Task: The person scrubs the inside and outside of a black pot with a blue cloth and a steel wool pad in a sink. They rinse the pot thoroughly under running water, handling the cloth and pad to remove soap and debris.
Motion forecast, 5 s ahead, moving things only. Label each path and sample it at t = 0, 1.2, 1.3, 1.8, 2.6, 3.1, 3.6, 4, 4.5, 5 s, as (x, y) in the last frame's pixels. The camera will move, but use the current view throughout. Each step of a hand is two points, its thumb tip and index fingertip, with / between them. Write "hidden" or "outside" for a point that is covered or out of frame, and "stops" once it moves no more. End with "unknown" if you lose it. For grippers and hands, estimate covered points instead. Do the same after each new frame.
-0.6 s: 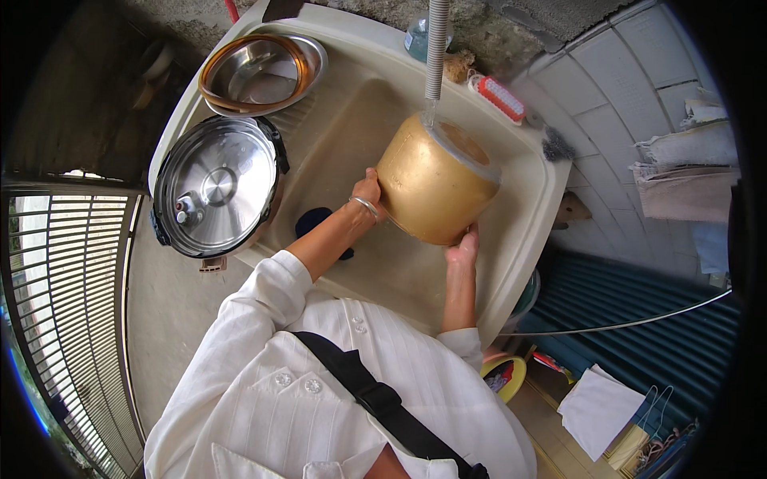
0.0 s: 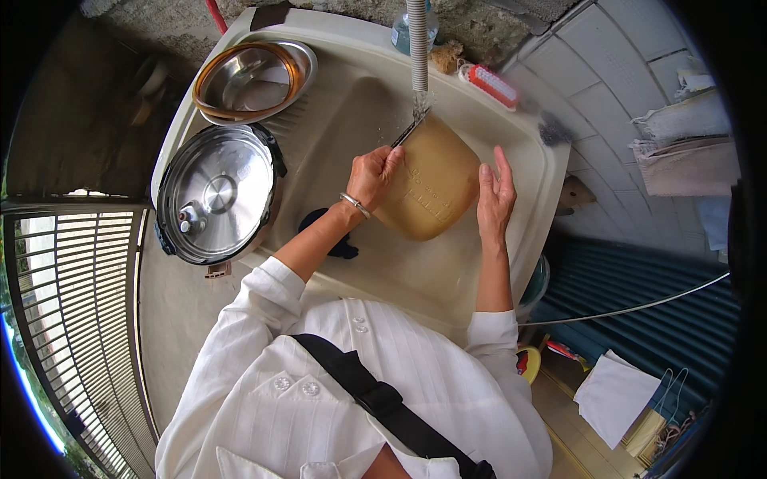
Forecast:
gold pot with black interior: (427, 177) (395, 157) (393, 156) (397, 163) (395, 155) (394, 176) (401, 181) (423, 196) (434, 223) (424, 218)
left hand: (402, 149)/(393, 166) (356, 160)/(367, 119) (356, 162)/(373, 123) (361, 151)/(390, 122) (371, 165)/(383, 121) (368, 153)/(394, 126) (350, 155)/(354, 130) (402, 224)/(409, 210) (428, 225)/(408, 225) (382, 185)/(392, 191)
right hand: (485, 169)/(496, 150) (407, 176)/(413, 157) (407, 156)/(412, 136) (395, 166)/(394, 149) (355, 204)/(351, 196) (383, 174)/(389, 153) (419, 230)/(430, 225) (447, 241)/(449, 244) (464, 227)/(464, 211) (519, 233)/(523, 222)

